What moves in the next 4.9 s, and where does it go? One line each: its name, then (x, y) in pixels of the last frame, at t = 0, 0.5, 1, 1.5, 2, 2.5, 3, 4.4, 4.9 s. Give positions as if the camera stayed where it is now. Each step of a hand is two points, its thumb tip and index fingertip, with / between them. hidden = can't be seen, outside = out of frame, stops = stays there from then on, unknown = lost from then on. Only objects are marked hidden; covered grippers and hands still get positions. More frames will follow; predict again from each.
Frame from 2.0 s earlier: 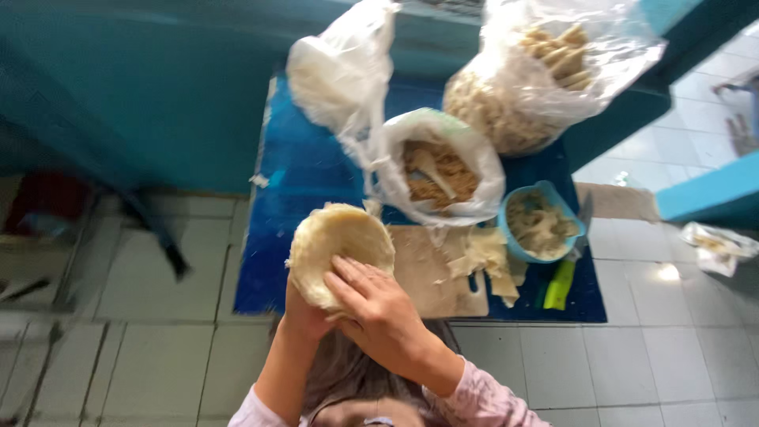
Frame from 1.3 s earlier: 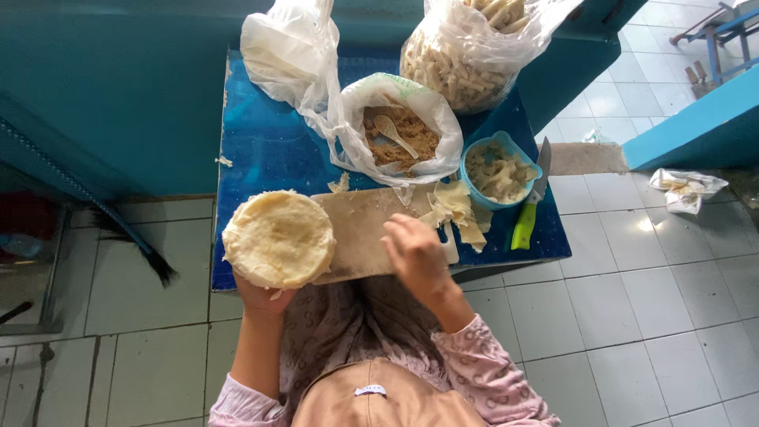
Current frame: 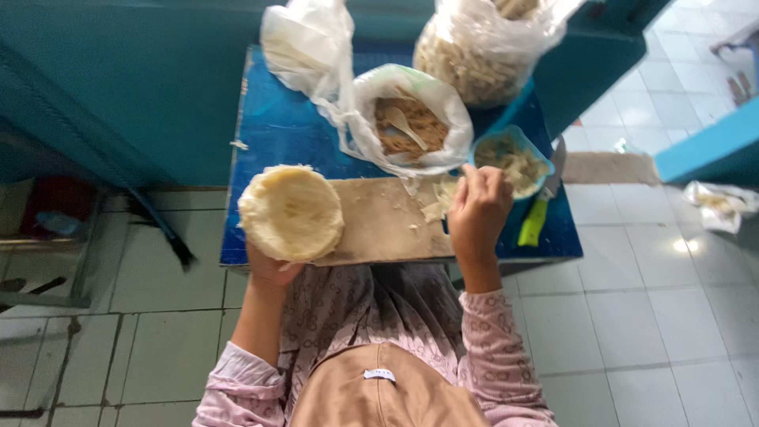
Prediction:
round stack of pastry wrappers: (291, 212) (297, 223) (280, 229) (255, 172) (265, 158) (270, 154) stops
wedge-shaped wrapper piece: hidden hidden hidden hidden hidden hidden hidden (378, 232) (355, 227)
folded triangular wrapper piece: hidden hidden hidden hidden (462, 236) (442, 224) (400, 248) (429, 240) (432, 244)
left hand: (271, 216)/(282, 179) (248, 220)/(289, 202) (248, 228)/(259, 213) (235, 163)/(220, 140) (260, 186)/(234, 153) (399, 238)/(412, 230) (380, 243)/(388, 236) (356, 231)/(364, 227) (357, 231)/(351, 214)
right hand: (454, 179)/(454, 176) (299, 242)/(296, 237) (290, 248)/(285, 231) (475, 244)/(477, 231) (479, 255)/(480, 243) (455, 241)/(452, 232) (416, 238)/(413, 232) (460, 229)/(451, 226) (458, 236)/(464, 221)

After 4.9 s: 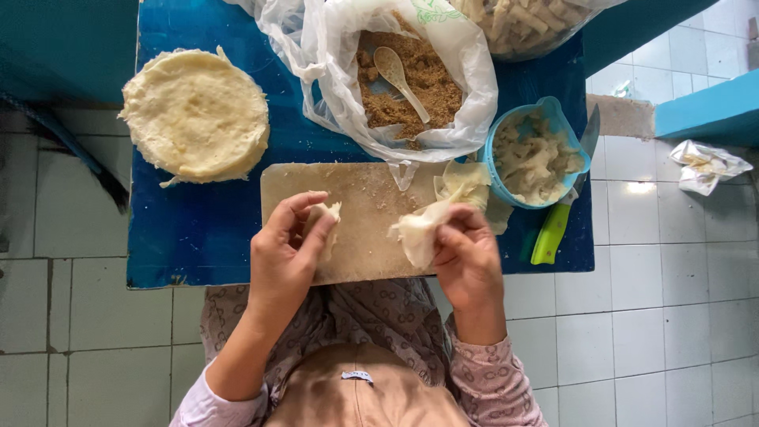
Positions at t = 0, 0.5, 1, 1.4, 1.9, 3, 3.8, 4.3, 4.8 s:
wedge-shaped wrapper piece: (324, 225) (306, 173) (298, 175) stops
folded triangular wrapper piece: (419, 232) (365, 224) (361, 227) (350, 244) (348, 262) (377, 208) stops
thin square wrapper piece: hidden hidden hidden hidden (463, 190) (443, 202) (386, 218) (395, 215) (422, 211)
left hand: (328, 221)/(320, 197) (291, 172)/(279, 131) (348, 241)/(339, 238) (329, 245)/(330, 225) (334, 255)/(334, 229) (319, 230)/(321, 213) (353, 205)/(399, 202) (377, 214)/(406, 200) (406, 194)/(426, 193)
right hand: (452, 229)/(460, 209) (366, 272)/(358, 251) (377, 256)/(374, 244) (376, 249)/(373, 230) (361, 254)/(361, 244) (468, 208)/(465, 205) (397, 247)/(411, 228) (450, 224)/(446, 222) (455, 212)/(463, 202)

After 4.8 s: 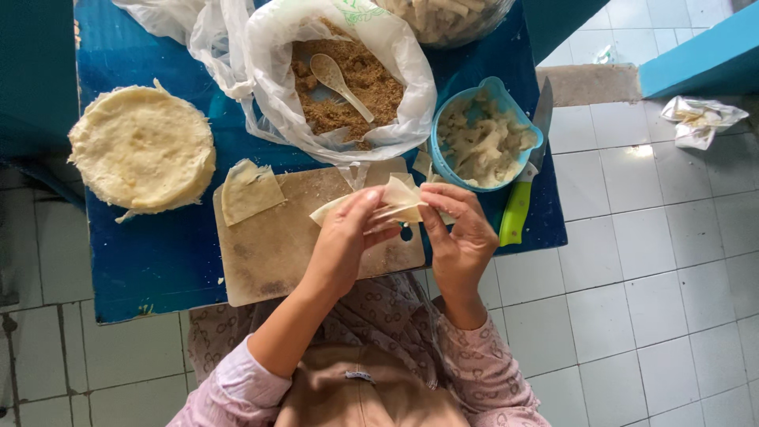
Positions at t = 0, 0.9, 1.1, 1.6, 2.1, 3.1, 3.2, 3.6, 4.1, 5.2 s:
thin square wrapper piece: (385, 209) (355, 229) (322, 237) (310, 242) (333, 251) (376, 226) (360, 228) (335, 251) (298, 244) (287, 254)
left hand: (372, 195)/(394, 191) (344, 239)/(356, 228) (308, 241)/(318, 231) (300, 245)/(291, 226) (273, 238)/(264, 217) (359, 222)/(358, 206) (349, 225)/(348, 211) (326, 243)/(321, 228) (275, 262)/(288, 244) (274, 247)/(250, 223)
right hand: (419, 205)/(424, 194) (377, 224)/(374, 198) (350, 234)/(347, 202) (361, 228)/(359, 207) (354, 245)/(348, 229) (393, 217)/(393, 204) (376, 219)/(374, 210) (357, 226)/(340, 229) (302, 272)/(304, 251) (434, 205)/(433, 190)

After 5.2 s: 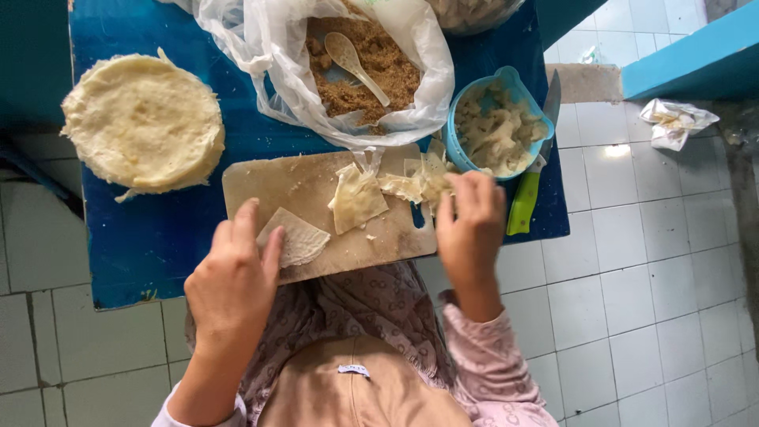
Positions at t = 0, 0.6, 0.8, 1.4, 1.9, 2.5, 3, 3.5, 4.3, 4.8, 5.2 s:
torn thin wrapper piece: (439, 178) (455, 182) (453, 199) (372, 248) (330, 297) (378, 274) (425, 251) (475, 219) (292, 244) stops
left hand: (278, 233)/(252, 208) (311, 240)/(304, 223) (376, 250)/(385, 233) (364, 252)/(374, 225) (343, 305)/(321, 246) (366, 277)/(368, 264) (395, 251)/(389, 249) (456, 207)/(458, 172) (276, 239)/(265, 233) (273, 243)/(266, 237) (280, 240)/(275, 232)
right hand: (440, 194)/(440, 179) (476, 184)/(472, 182) (481, 191)/(471, 183) (403, 236)/(393, 218) (360, 270)/(350, 256) (396, 259)/(389, 253) (438, 251)/(433, 235) (472, 224)/(462, 215) (324, 230)/(326, 211) (486, 173)/(489, 163) (355, 224)/(322, 204)

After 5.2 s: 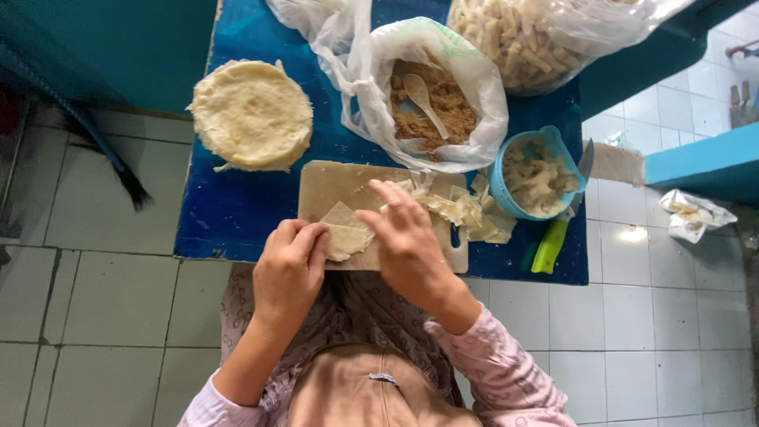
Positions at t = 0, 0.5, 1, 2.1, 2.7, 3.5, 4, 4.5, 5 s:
small plastic spoon: (423, 102) (423, 102) (423, 102) (469, 104) (473, 109) (449, 121) (444, 122) (416, 180) (370, 234)
left hand: (325, 237)/(321, 229) (332, 238)/(328, 229) (321, 232)/(308, 228) (326, 238)/(313, 239) (321, 243)/(311, 242) (319, 242)/(309, 244) (321, 243)/(308, 246) (322, 240)/(313, 244) (331, 241)/(324, 238)
right hand: (392, 237)/(368, 212) (387, 224)/(364, 194) (495, 225)/(512, 204) (486, 101)/(483, 99) (478, 125)/(474, 123) (478, 121)/(471, 118) (480, 122)/(473, 122) (458, 182)/(452, 177) (406, 251)/(402, 243)

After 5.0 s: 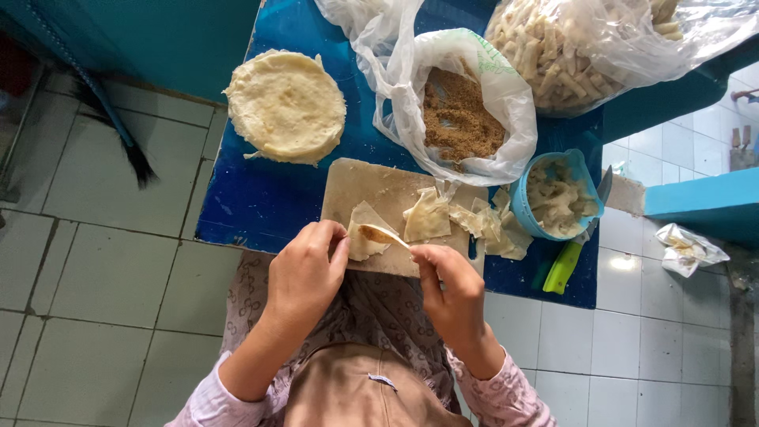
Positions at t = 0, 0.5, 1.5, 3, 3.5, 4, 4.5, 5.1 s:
small plastic spoon: (389, 237) (410, 217) (475, 122) stops
left hand: (346, 239)/(339, 236) (354, 239)/(350, 236) (359, 240)/(352, 237) (351, 245)/(346, 239) (349, 245)/(342, 241) (342, 255)/(347, 235) (342, 251)/(346, 219) (333, 249)/(346, 223)
right hand: (420, 257)/(418, 249) (451, 231)/(446, 224) (394, 232)/(394, 221) (368, 249)/(372, 243) (368, 248)/(370, 242) (369, 254)/(370, 240) (375, 257)/(372, 222) (375, 252)/(374, 217)

